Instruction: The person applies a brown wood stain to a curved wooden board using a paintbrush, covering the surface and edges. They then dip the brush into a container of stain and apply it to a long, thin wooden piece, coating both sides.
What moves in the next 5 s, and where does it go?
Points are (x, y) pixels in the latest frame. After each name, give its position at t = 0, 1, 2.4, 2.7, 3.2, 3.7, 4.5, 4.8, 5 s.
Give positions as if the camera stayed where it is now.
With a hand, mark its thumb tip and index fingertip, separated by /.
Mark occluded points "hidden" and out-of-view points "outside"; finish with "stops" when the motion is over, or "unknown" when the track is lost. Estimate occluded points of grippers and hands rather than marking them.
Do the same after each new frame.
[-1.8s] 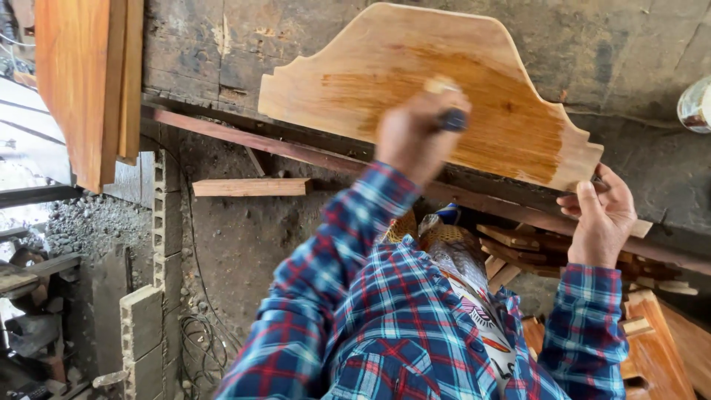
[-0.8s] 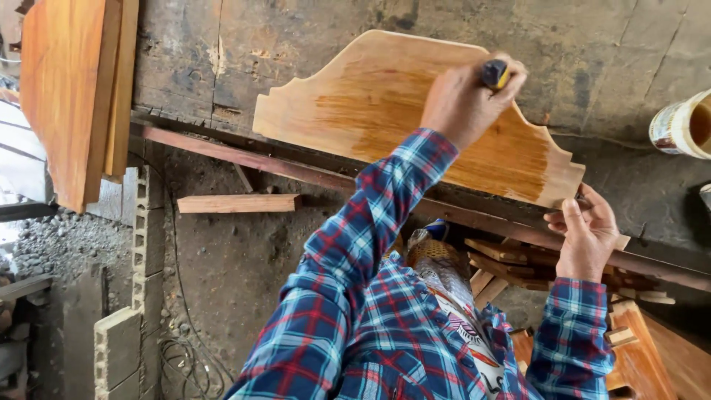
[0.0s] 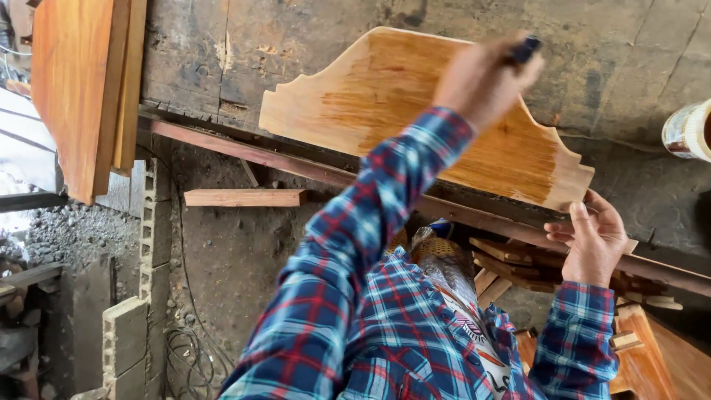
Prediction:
paintbrush with yellow and black handle: (522, 51) (525, 142) (597, 181) (442, 118) (509, 148) (472, 172) (508, 176) (333, 122) (231, 110)
left hand: (528, 61)/(526, 59) (541, 144)/(537, 144) (611, 186)/(614, 173) (453, 112)/(451, 113) (526, 147)/(530, 150) (485, 171)/(479, 171) (519, 175)/(516, 176) (343, 117)/(342, 114) (244, 100)/(245, 103)

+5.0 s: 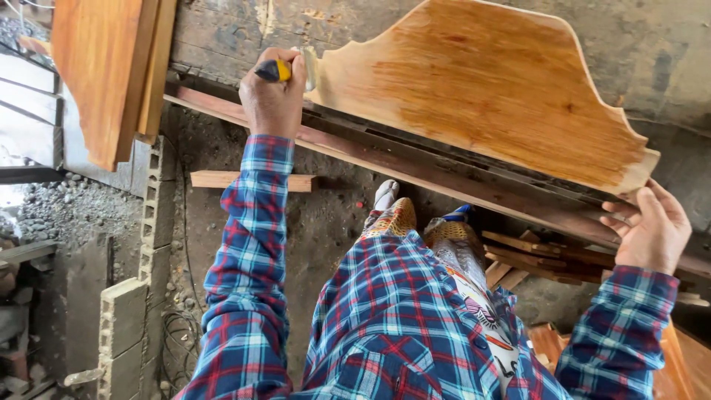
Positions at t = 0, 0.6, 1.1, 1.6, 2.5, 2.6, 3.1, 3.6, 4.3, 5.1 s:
paintbrush with yellow and black handle: (287, 70) (477, 136) (295, 87) (551, 191) (417, 101) (457, 104) (331, 60) (472, 55) (390, 21) outside
left hand: (302, 60)/(301, 63) (488, 142)/(487, 135) (306, 77)/(306, 87) (564, 195)/(564, 193) (426, 99)/(422, 88) (465, 103)/(461, 89) (343, 48)/(340, 56) (475, 51)/(468, 60) (398, 15)/(398, 21) outside
right hand: (639, 191)/(640, 180) (642, 189)/(640, 173) (642, 189)/(653, 175) (644, 186)/(650, 176) (641, 186)/(650, 174) (640, 188)/(649, 174) (638, 191)/(649, 172) (640, 191)/(649, 175) stops

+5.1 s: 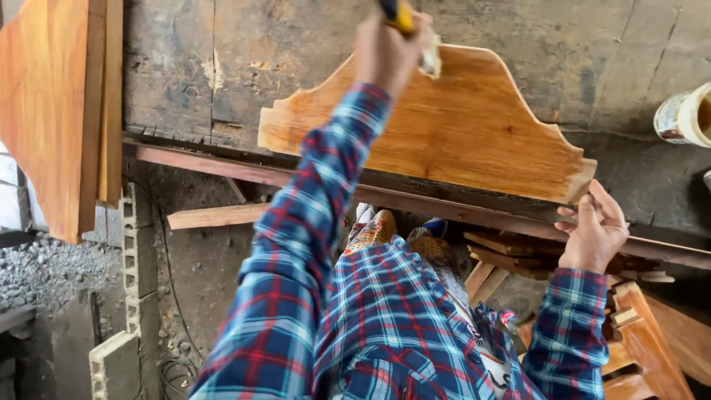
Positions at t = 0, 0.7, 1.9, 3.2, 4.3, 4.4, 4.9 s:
paintbrush with yellow and black handle: (409, 24) (468, 37) (253, 135) (313, 169) (368, 116) (400, 121) (225, 161)
left hand: (420, 21)/(419, 22) (486, 24)/(471, 36) (261, 122)/(260, 125) (330, 168)/(330, 168) (376, 112)/(372, 111) (410, 116)/(405, 127) (232, 150)/(236, 149)
right hand: (584, 195)/(591, 181) (589, 195)/(593, 181) (586, 193)/(593, 178) (588, 196)/(596, 179) (585, 195)/(592, 180) (586, 196)/(592, 181) (597, 184)/(587, 165)

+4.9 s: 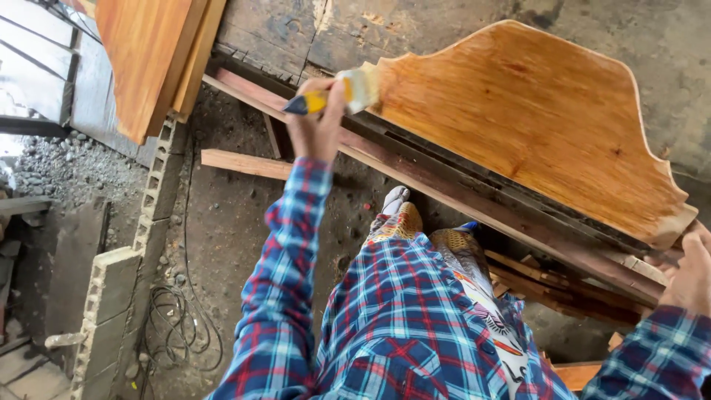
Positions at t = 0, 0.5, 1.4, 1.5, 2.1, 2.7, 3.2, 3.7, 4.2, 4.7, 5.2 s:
curved wooden board: (533, 127) (526, 124) (499, 160) (497, 161) (502, 158) (504, 154) (530, 114) (510, 114) (528, 132) (526, 161) (490, 158)
paintbrush with yellow and black handle: (330, 97) (325, 134) (292, 84) (303, 78) (321, 74) (321, 81) (336, 44) (342, 16) outside outside (705, 235)
left hand: (342, 87)/(344, 88) (316, 122)/(316, 129) (266, 89)/(285, 91) (277, 82)/(303, 86) (299, 79)/(309, 81) (299, 84)/(313, 88) (315, 48)/(330, 51) (322, 12)/(336, 14) outside outside outside
right hand: (689, 232)/(679, 211) (703, 200)/(686, 216) (658, 264)/(642, 258) (663, 269)/(643, 269) (650, 282)/(627, 308) (678, 291)/(647, 317) (708, 272)/(665, 260) (691, 253)/(655, 248) (689, 256)/(642, 245) (692, 254)/(644, 254) (661, 242)/(635, 256)

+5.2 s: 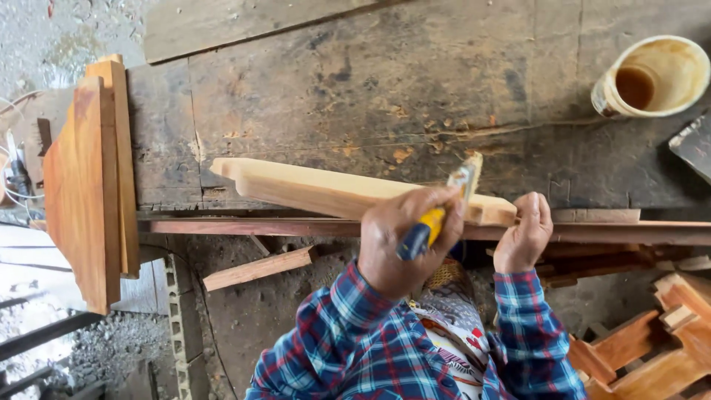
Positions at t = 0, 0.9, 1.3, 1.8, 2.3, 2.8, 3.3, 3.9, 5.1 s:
curved wooden board: (358, 196) (354, 197) (355, 193) (370, 196) (377, 194) (378, 195) (380, 196) (378, 194) (371, 191)
paintbrush with yellow and black handle: (439, 211) (440, 187) (471, 179) outside (620, 191) (536, 224) (565, 227) (550, 236) (488, 218)
left hand: (461, 206)/(456, 199) (456, 184)/(453, 171) (489, 161)/(487, 163) outside/(705, 85) (662, 171)/(642, 188) (563, 208)/(550, 223) (584, 215)/(561, 228) (558, 222)/(547, 234) (509, 210)/(490, 220)

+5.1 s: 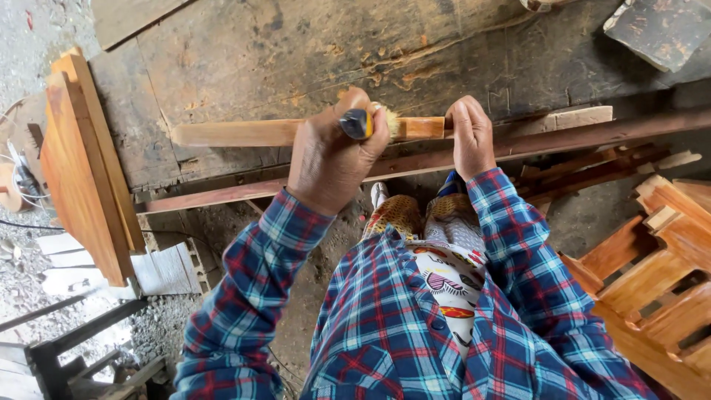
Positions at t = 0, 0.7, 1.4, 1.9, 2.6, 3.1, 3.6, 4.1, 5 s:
paintbrush with yellow and black handle: (364, 123) (357, 121) (354, 104) (377, 126) (357, 107) (370, 122) (426, 114) (380, 116) (108, 145)
left hand: (381, 112)/(367, 125) (370, 121)/(351, 122) (366, 119)/(341, 116) (399, 127)/(379, 135) (366, 118)/(349, 112) (388, 127)/(367, 131) (409, 116)/(399, 105) (392, 122)/(381, 112) (126, 121)/(132, 140)

